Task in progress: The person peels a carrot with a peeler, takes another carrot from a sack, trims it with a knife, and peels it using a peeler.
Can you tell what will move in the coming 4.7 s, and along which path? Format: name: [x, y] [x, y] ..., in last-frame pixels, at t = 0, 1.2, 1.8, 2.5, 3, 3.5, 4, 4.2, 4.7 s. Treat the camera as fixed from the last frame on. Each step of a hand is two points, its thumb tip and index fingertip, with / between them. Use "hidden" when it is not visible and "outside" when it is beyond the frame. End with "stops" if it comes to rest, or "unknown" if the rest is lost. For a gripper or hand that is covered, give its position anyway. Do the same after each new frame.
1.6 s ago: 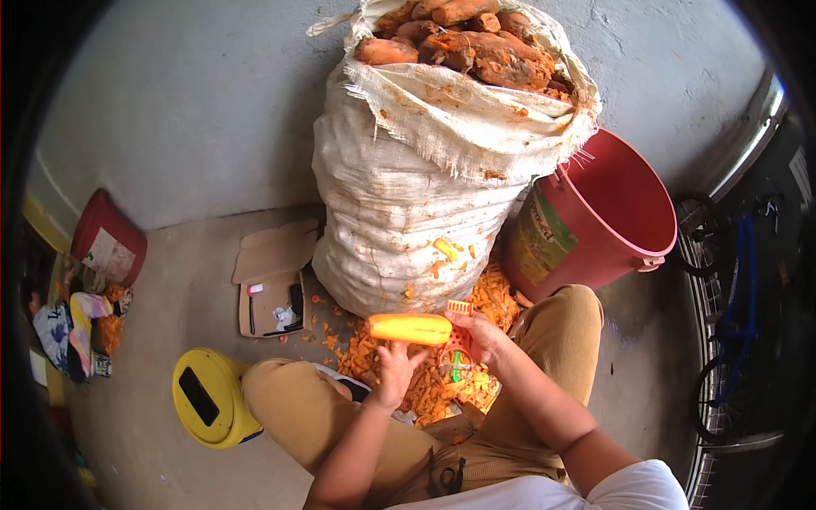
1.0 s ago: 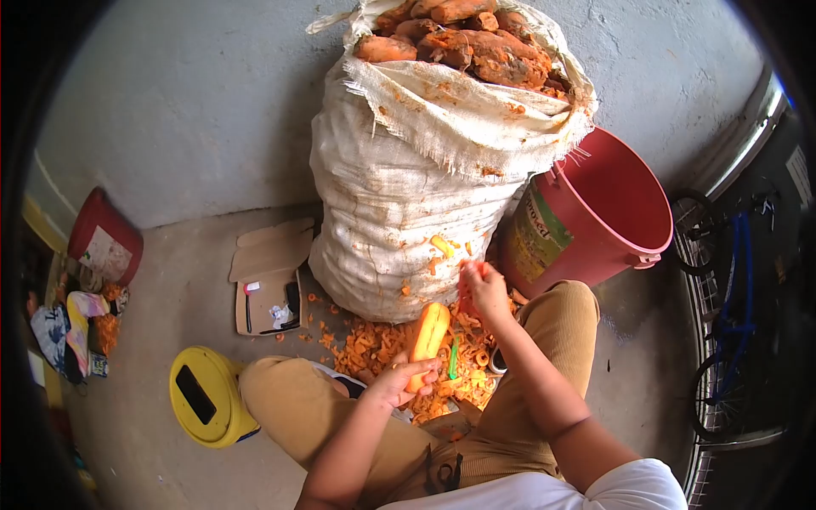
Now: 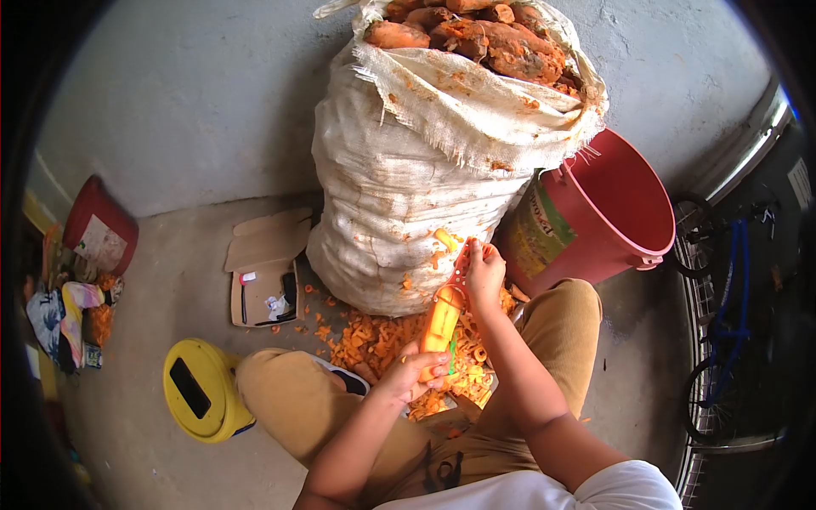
peeled carrot: [439, 331] [431, 337] [435, 342] [427, 331] [412, 329] [414, 344] [385, 333] [385, 334] [403, 334]
orange-red plastic peeler: [458, 274] [507, 251] [454, 295] [485, 264] [455, 279] [460, 280] [452, 275] [455, 271] [424, 300]
left hand: [445, 356]/[449, 340] [433, 367]/[436, 361] [438, 368]/[441, 366] [434, 356]/[422, 318] [427, 336]/[416, 320] [430, 344]/[417, 329] [403, 326]/[398, 324] [403, 328]/[396, 326] [421, 337]/[408, 319]
right hand: [475, 239]/[470, 251] [531, 221]/[518, 227] [481, 254]/[475, 259] [490, 247]/[493, 246] [480, 251]/[468, 252] [482, 252]/[482, 257] [456, 264]/[465, 261] [459, 258]/[465, 259] [443, 264]/[439, 263]

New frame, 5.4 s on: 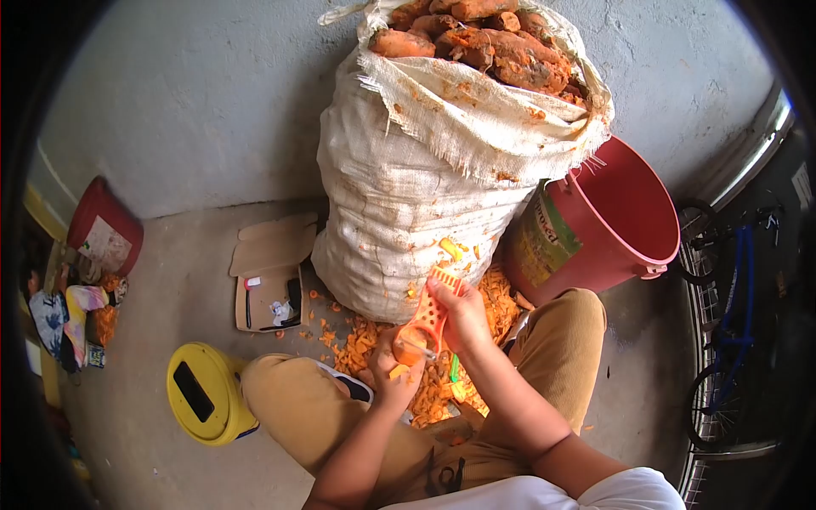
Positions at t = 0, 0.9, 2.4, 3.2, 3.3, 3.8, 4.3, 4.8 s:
peeled carrot: [408, 347] [403, 345] [414, 352] [403, 357] [407, 358] [420, 365] [439, 364] [436, 386]
orange-red plastic peeler: [430, 312] [496, 279] [477, 284] [469, 297] [462, 303] [477, 276] [473, 294] [447, 336]
left hand: [421, 343]/[409, 330] [421, 351]/[409, 336] [426, 354]/[412, 337] [380, 322]/[412, 332] [387, 322]/[419, 335] [402, 328]/[439, 336] [426, 329]/[462, 344] [431, 326]/[458, 331]
right hand: [434, 278]/[431, 280] [516, 253]/[505, 256] [504, 261]/[500, 262] [479, 263]/[471, 269] [477, 264]/[466, 269] [474, 252]/[477, 247] [486, 263]/[486, 270] [450, 308]/[457, 311]

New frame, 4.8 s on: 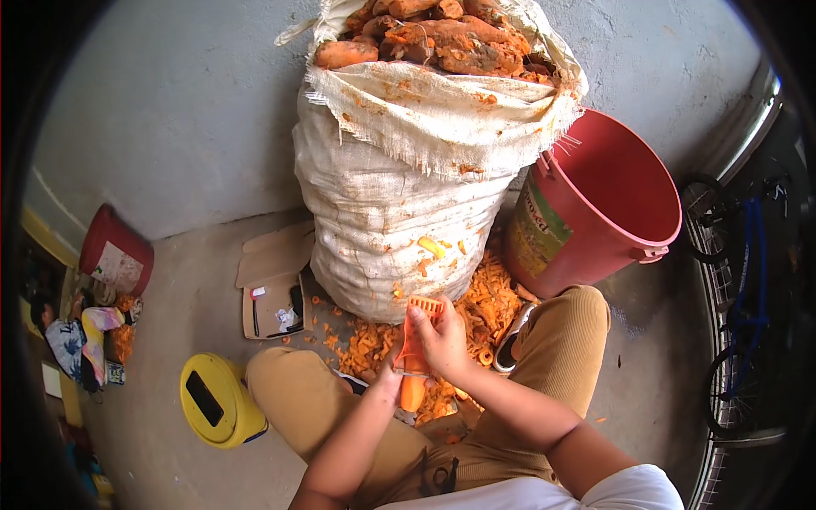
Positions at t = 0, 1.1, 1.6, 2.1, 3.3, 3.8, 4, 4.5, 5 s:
peeled carrot: [412, 386] [422, 337] [620, 184] hidden hidden hidden hidden hidden hidden
orange-red plastic peeler: [414, 337] [462, 295] [463, 302] [463, 309] [430, 304] [432, 301] [430, 305] [430, 299] [434, 299]
left hand: [404, 326]/[433, 331] [441, 354]/[433, 329] [625, 204]/[612, 168] [560, 10]/outside [336, 43]/[344, 35] [346, 46]/[340, 47] [345, 46]/[338, 45] [316, 43]/[328, 37] [319, 54]/[329, 47]
right hand: [415, 309]/[424, 311] [462, 293]/[471, 289] [453, 327]/[448, 326] [456, 302]/[461, 302] [424, 300]/[419, 295] [425, 299]/[424, 296] [427, 304]/[417, 298] [430, 296]/[415, 286] [431, 300]/[431, 299]

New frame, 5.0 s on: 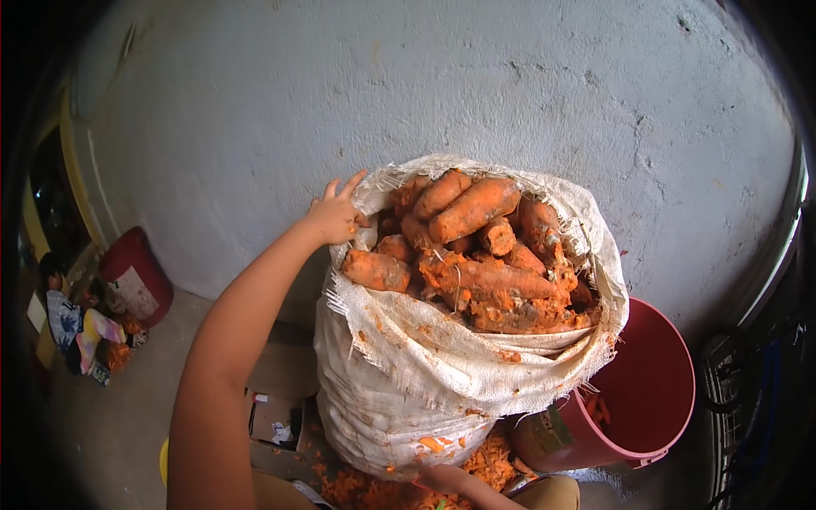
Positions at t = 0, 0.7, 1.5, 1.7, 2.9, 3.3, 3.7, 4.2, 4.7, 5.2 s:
short unpeeled carrot: [411, 194] [411, 194] [411, 194] [411, 194] [411, 194] [411, 194] [411, 192] [411, 190] [367, 174] [292, 311]
left hand: [355, 232]/[367, 224] [356, 240]/[361, 223] [357, 250]/[369, 224] [353, 237]/[367, 218] [356, 248]/[368, 225] [356, 238]/[369, 212] [395, 206]/[394, 193] [395, 199]/[391, 189] [362, 176]/[353, 169] [304, 329]/[289, 293]

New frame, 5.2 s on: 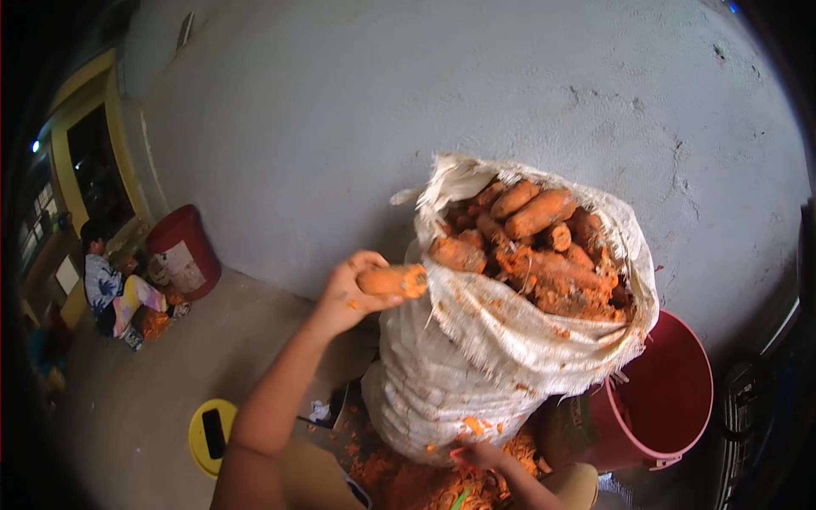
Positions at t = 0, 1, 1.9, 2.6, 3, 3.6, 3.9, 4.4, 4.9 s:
orange-red plastic peeler: [462, 460] [468, 485] [494, 487] [510, 453] [515, 454] [510, 454] [504, 452] stops
short unpeeled carrot: [391, 280] [398, 479] [375, 438] [636, 267] [631, 270] [625, 275] stops
left hand: [397, 298]/[386, 267] [387, 469]/[408, 476] [368, 442]/[375, 428] [621, 273]/[636, 249] [626, 279]/[631, 266] [635, 245]/[626, 218] [525, 206]/[504, 194] [534, 233]/[500, 217] [536, 212]/[513, 224]
right hand: [459, 455]/[456, 454] [489, 465]/[483, 460] [494, 475]/[497, 470] [506, 451]/[506, 445] [513, 450]/[513, 446] [508, 449]/[507, 446] [501, 448]/[501, 443] stops

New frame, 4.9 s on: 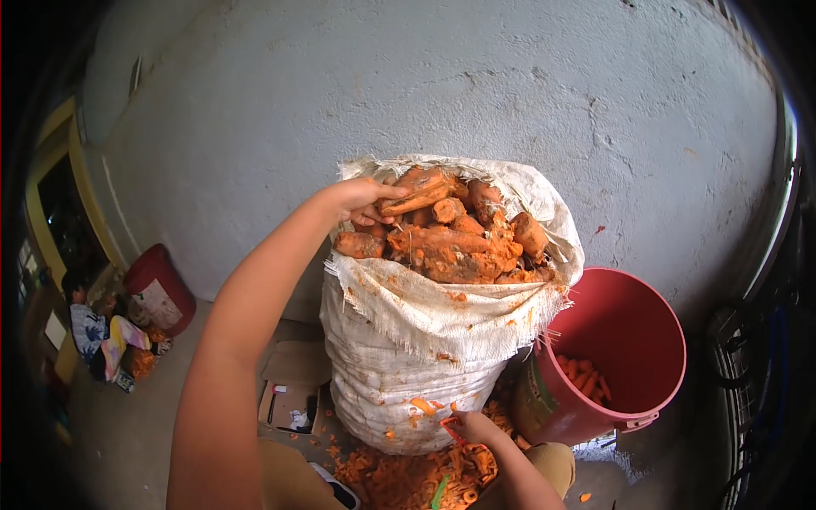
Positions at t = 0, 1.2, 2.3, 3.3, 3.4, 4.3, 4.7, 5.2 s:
large split unpeeled carrot: [416, 194] [412, 182] [426, 334] [443, 182] [460, 184] hidden hidden hidden
left hand: [410, 191]/[400, 206] [381, 194]/[392, 180] [402, 339]/[428, 349] [440, 167]/[429, 182] [461, 170]/[446, 180] [439, 188]/[417, 183] [439, 202]/[419, 196] [448, 182]/[433, 190]

